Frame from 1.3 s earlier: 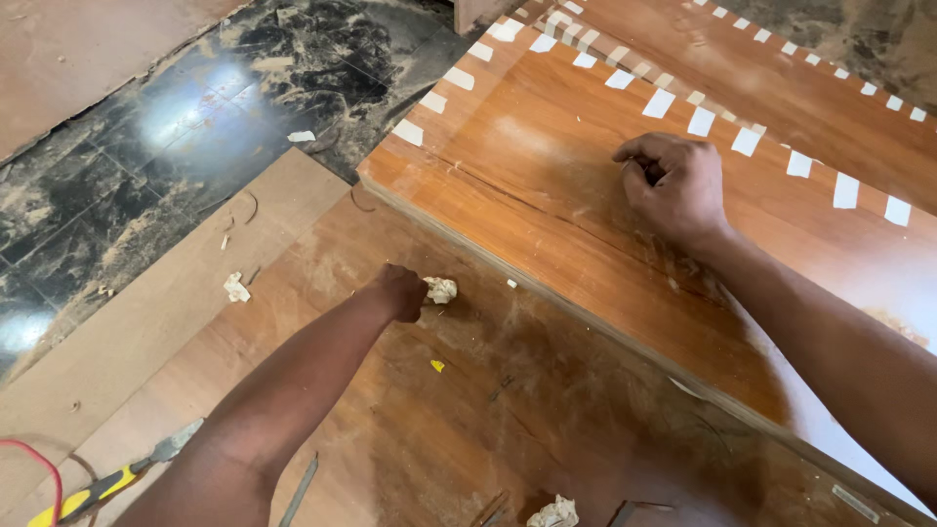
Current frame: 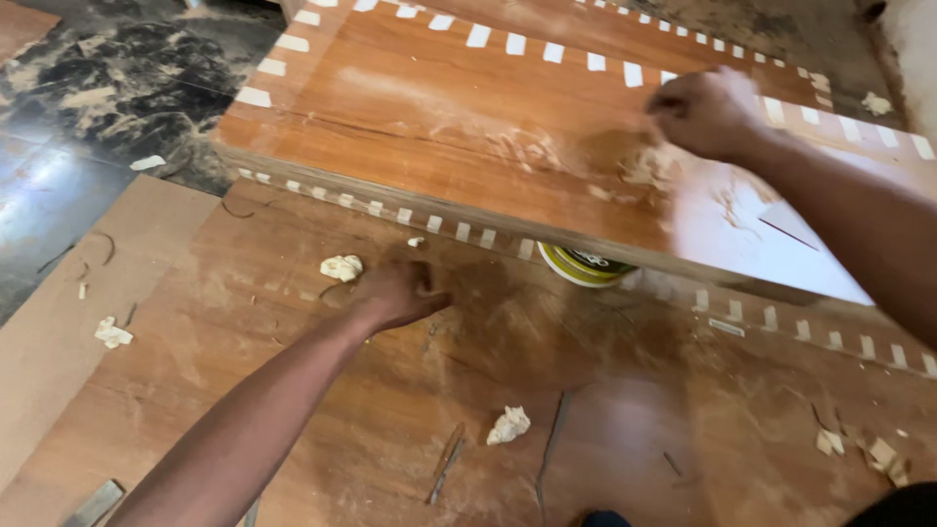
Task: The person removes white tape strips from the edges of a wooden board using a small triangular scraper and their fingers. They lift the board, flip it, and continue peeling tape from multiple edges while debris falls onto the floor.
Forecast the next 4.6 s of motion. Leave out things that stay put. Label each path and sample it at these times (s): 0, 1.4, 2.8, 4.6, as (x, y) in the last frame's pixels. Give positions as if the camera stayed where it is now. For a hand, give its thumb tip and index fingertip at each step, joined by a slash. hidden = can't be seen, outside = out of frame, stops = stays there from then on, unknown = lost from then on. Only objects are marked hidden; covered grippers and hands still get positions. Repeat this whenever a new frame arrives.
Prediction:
long wooden board with taped edges: (571, 154) (571, 154) (571, 154) (610, 195)
small brown triangular scraper: (657, 111) (819, 287) outside hidden
left hand: (449, 302)/(423, 289) (784, 322)/(767, 312) (704, 350)/(686, 350) (517, 122)/(503, 143)
right hand: (666, 114)/(653, 107) (821, 312)/(796, 308) outside outside

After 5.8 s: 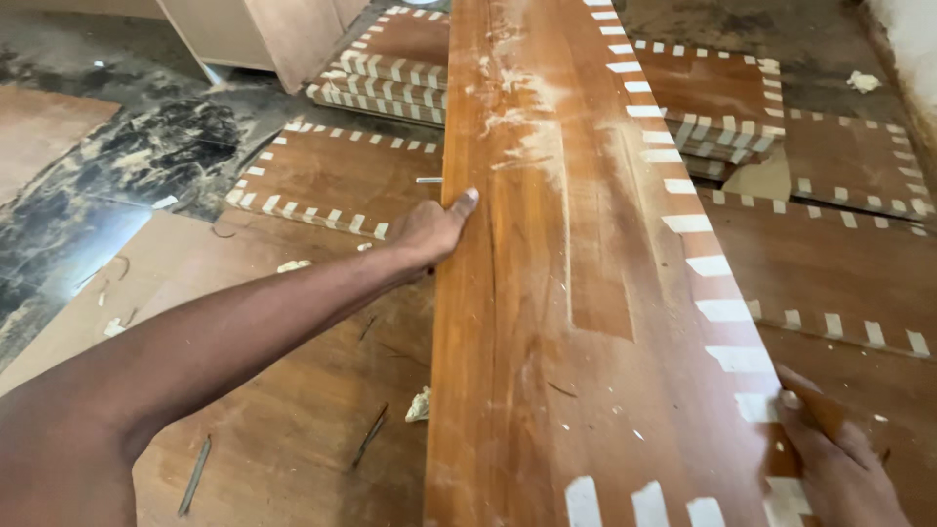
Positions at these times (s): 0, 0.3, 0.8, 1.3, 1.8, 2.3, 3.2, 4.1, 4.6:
long wooden board with taped edges: (564, 205) (565, 200) (554, 250) (556, 294) (535, 296) (541, 316) (556, 370) stops
small brown triangular scraper: (813, 403) (757, 393) (655, 357) (548, 319) (561, 343) (529, 370) (527, 386) (587, 394) (586, 393)
white tape strip: (583, 502) (583, 502) (583, 502) (583, 502) (583, 502) (583, 502) (583, 502) outside outside
left hand: (475, 197)/(445, 245) (475, 171)/(446, 208) (471, 173)/(439, 186) (478, 257)/(474, 241) (487, 252)/(475, 244) unknown
right hand: (788, 399)/(772, 379) (736, 390)/(716, 369) (713, 366)/(717, 324) (539, 340)/(534, 330) (542, 366)/(541, 356) (519, 384)/(531, 386) (513, 411)/(525, 407) (573, 414)/(575, 405) (573, 409)/(580, 412)

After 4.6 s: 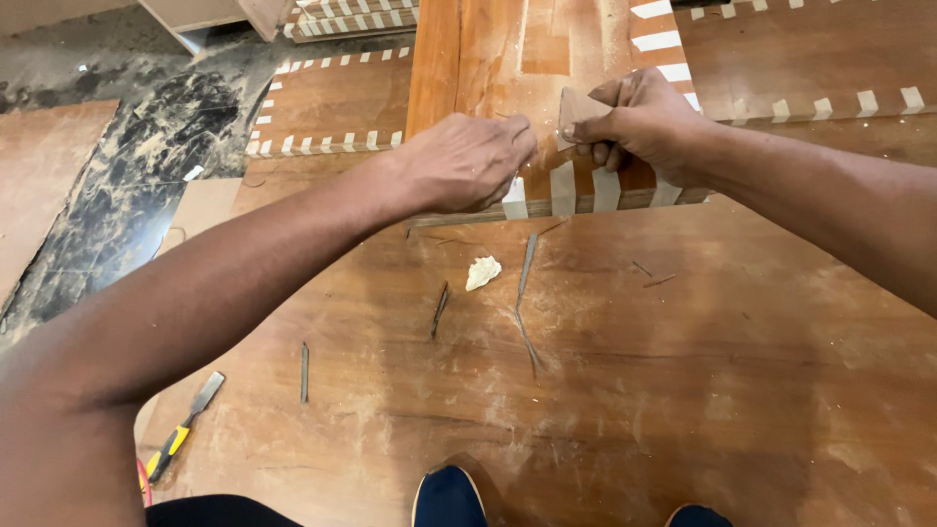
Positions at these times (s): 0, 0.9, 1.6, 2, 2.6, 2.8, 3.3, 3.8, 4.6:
small brown triangular scraper: (580, 114) (575, 113) (579, 118) (584, 120) (582, 125) (603, 89) (635, 119) (616, 128) (628, 128)
white tape strip: (515, 198) (517, 200) (510, 240) (521, 241) stops
white tape strip: (562, 189) (562, 189) (562, 189) (562, 189) (562, 189) (562, 189) (571, 196) (571, 210) (571, 233)
left hand: (510, 160)/(498, 163) (507, 174)/(499, 176) (531, 326)/(506, 317) (538, 181)/(502, 176) (545, 194)/(519, 175) (569, 182)/(560, 161) (557, 169)/(553, 176) (578, 260)/(541, 262) (588, 189)/(563, 175)
right hand: (572, 131)/(579, 136) (568, 130)/(572, 131) (580, 134)/(583, 138) (585, 137)/(588, 143) (583, 138)/(587, 135) (599, 102)/(604, 104) (635, 130)/(637, 134) (621, 145)/(622, 145) (629, 145)/(630, 145)

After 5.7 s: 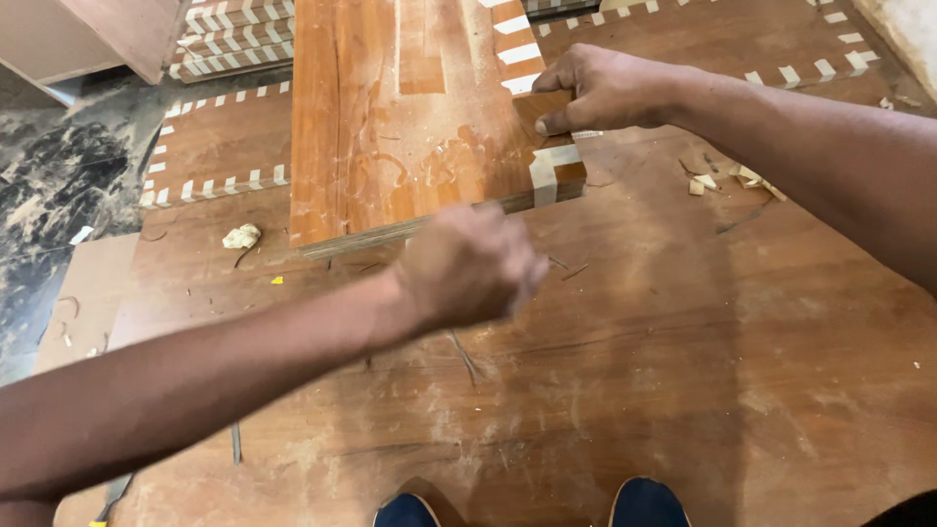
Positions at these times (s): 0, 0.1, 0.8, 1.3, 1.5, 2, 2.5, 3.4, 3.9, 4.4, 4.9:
small brown triangular scraper: (540, 113) (540, 110) (544, 118) (566, 63) (583, 41) (611, 56) (623, 58) (671, 51) (551, 117) (543, 153) (560, 122)
small crumpled wad of tape: hidden hidden hidden hidden (503, 187) (504, 174) (504, 161) hidden hidden hidden hidden
left hand: (538, 257)/(480, 274) (522, 217)/(459, 219) (530, 183)/(492, 175) (518, 150)/(515, 156) (534, 153)/(525, 171) (514, 140)/(515, 153) (564, 147)/(535, 159) (700, 170)/(705, 177) (534, 223)/(512, 210) (516, 194)/(473, 187) (511, 180)/(482, 177)
right hand: (545, 131)/(542, 123) (542, 132)/(536, 121) (553, 136)/(543, 130) (568, 80)/(567, 85) (581, 57)/(583, 63) (607, 69)/(615, 74) (621, 73)/(622, 76) (665, 60)/(664, 67) (559, 135)/(569, 117) (545, 160)/(555, 144) (563, 141)/(557, 127)

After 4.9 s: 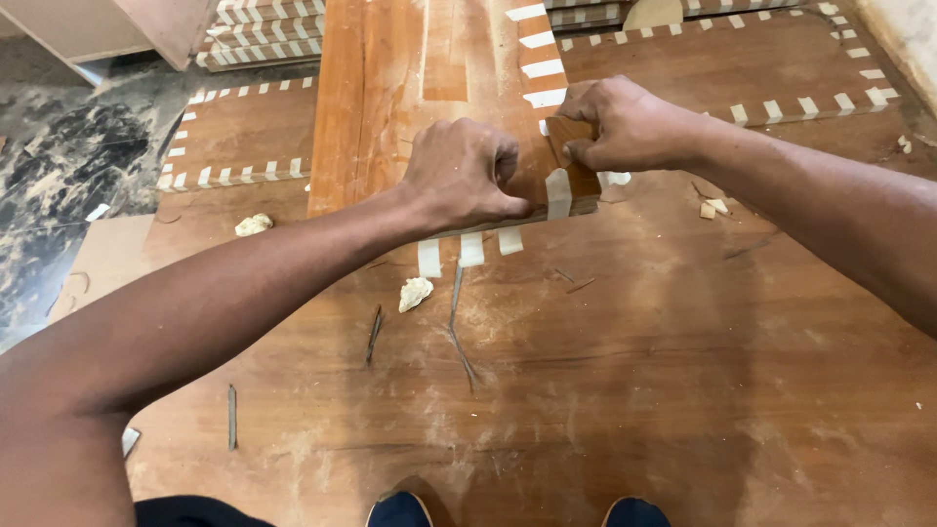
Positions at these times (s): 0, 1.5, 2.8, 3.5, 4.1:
small brown triangular scraper: (568, 138) (568, 144) (591, 92) (583, 105) (582, 113)
left hand: (516, 190)/(488, 184) (518, 196)/(496, 182) (532, 164)/(535, 167) (533, 152)/(526, 163) (524, 174)/(532, 184)
right hand: (569, 155)/(564, 141) (567, 155)/(559, 139) (585, 106)/(582, 106) (580, 118)/(578, 120) (582, 124)/(577, 128)

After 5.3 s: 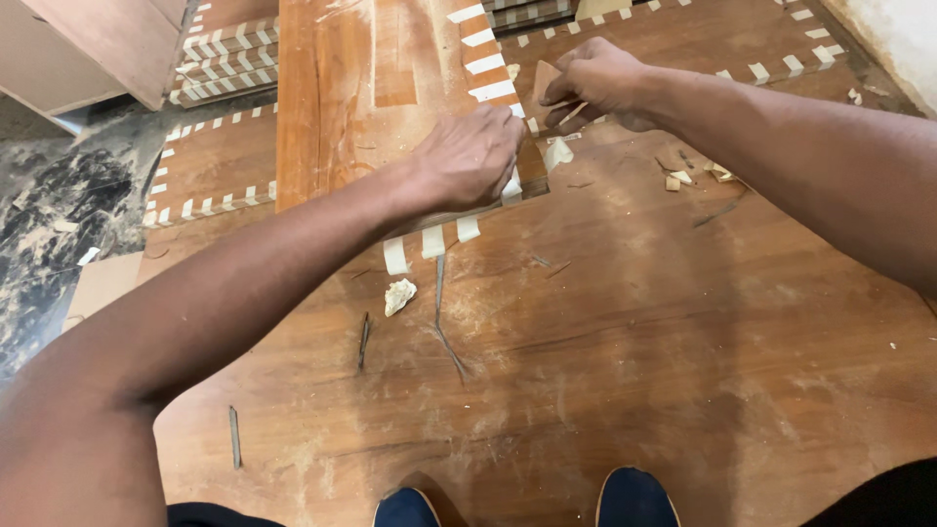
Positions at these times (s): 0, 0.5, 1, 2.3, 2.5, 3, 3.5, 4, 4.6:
small brown triangular scraper: (548, 81) (568, 70) (567, 71) (585, 67) (557, 35) (519, 41) (497, 58) (492, 62) (491, 71)
white tape strip: (394, 255) (394, 255) (394, 255) (394, 255) (394, 255) (394, 255) (407, 242) (360, 249) (384, 271)
white tape strip: (433, 242) (433, 242) (433, 242) (433, 242) (433, 242) (433, 242) (433, 242) (399, 247) (407, 253)
white tape strip: (467, 228) (467, 228) (467, 228) (467, 228) (467, 228) (467, 228) (467, 228) (467, 228) (432, 235)
white tape strip: (511, 186) (514, 187) (527, 210) (482, 219) stops
small crumpled wad of tape: hidden hidden hidden (542, 297) (544, 286) (504, 286) (470, 283) (437, 290) (479, 288)
left hand: (507, 147)/(500, 151) (511, 188)/(505, 150) (531, 253)/(512, 242) (514, 248)/(523, 245) (530, 243)/(520, 224) (478, 252)/(483, 240) (445, 233)/(456, 236) (394, 260)/(432, 234) (434, 252)/(470, 234)
right hand: (550, 89)/(547, 94) (572, 73)/(571, 84) (570, 71)/(571, 85) (584, 68)/(582, 77) (560, 28)/(558, 41) (517, 49)/(522, 58) (495, 66)/(501, 74) (490, 75)/(492, 73) (489, 85)/(500, 91)

